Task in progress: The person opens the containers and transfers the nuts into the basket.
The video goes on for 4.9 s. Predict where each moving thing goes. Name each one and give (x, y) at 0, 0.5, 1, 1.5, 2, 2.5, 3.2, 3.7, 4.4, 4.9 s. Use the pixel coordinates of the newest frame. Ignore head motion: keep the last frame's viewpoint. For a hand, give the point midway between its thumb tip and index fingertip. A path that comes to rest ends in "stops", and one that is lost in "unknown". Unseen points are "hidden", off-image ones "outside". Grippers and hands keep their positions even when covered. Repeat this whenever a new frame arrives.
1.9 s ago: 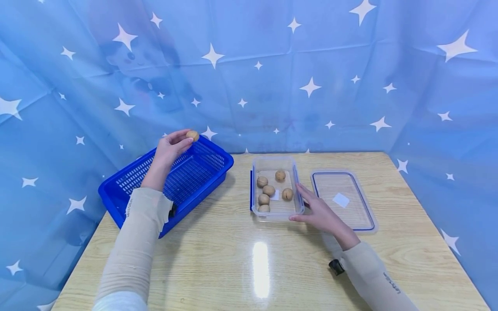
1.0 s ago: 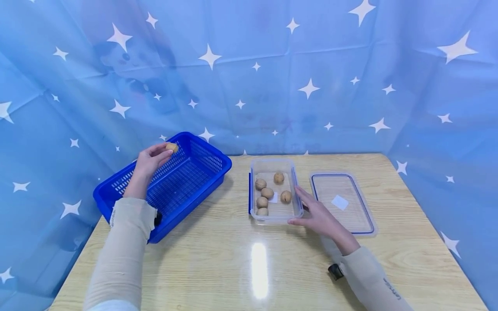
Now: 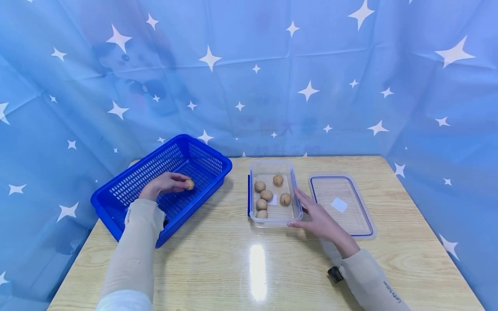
left hand: (194, 182) (192, 183) (187, 175) (185, 167) (189, 158) (198, 149) (218, 143) (237, 146) (266, 165) (279, 178)

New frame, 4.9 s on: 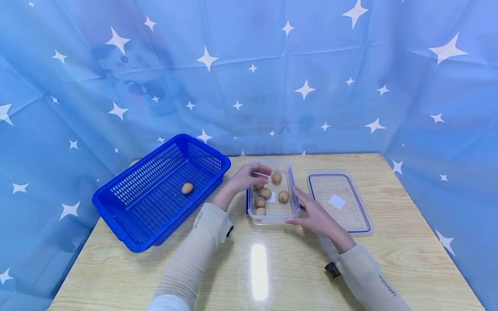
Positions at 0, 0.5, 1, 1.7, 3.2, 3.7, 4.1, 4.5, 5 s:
brown walnut: (283, 197) (283, 197) (285, 197) (286, 201) (288, 197) (285, 193) (283, 188) (279, 184) (272, 174)
left hand: (276, 175) (286, 184) (292, 193) (293, 200) (295, 196) (293, 193) (290, 189) (286, 183) (278, 174)

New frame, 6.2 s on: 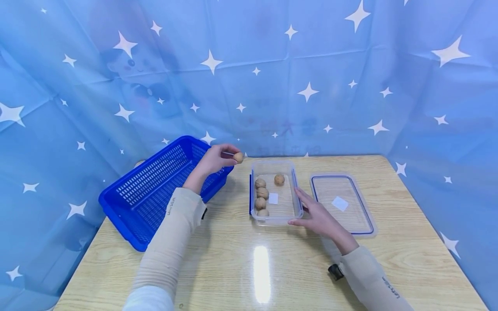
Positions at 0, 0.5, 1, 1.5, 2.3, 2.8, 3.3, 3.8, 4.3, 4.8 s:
brown walnut: (239, 156) (222, 153) (207, 152) (195, 160) (188, 177) (189, 183) stops
left hand: (244, 157) (228, 152) (212, 151) (199, 159) (193, 177) (194, 185) (195, 164) (235, 144) (280, 166) (288, 173)

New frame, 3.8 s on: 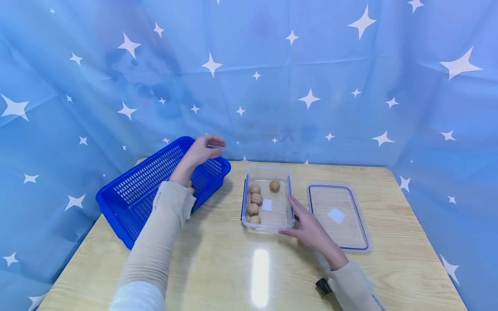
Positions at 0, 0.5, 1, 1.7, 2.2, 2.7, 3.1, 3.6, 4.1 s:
brown walnut: (274, 186) (274, 186) (274, 186) (281, 193) (281, 192) (281, 186) (277, 175) (261, 153) (241, 142)
left hand: (231, 147) (276, 172) (285, 179) (290, 193) (289, 192) (289, 186) (285, 175) (267, 153) (246, 140)

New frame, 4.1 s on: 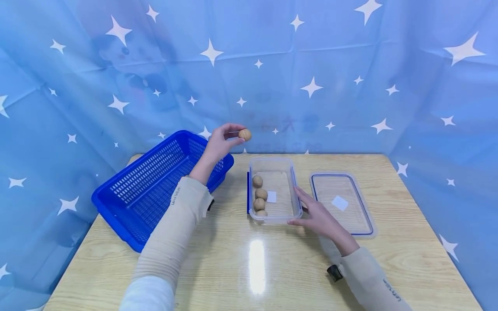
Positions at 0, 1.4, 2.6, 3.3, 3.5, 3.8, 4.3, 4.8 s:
brown walnut: (245, 135) (192, 140) (181, 168) (181, 178) (182, 180) stops
left hand: (251, 133) (197, 139) (185, 166) (185, 177) (186, 178) (188, 180) (188, 181) (188, 177)

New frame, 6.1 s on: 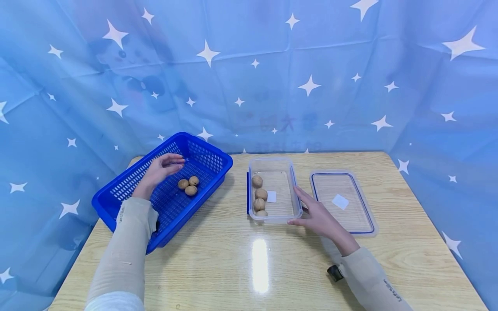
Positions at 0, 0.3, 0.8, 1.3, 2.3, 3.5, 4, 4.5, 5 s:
brown walnut: (257, 181) (257, 181) (257, 181) (257, 181) (257, 181) (257, 181) (257, 181) (257, 181) (267, 184)
left hand: (187, 161) (189, 156) (196, 151) (204, 145) (232, 141) (256, 151) (263, 160) (275, 168) (283, 164)

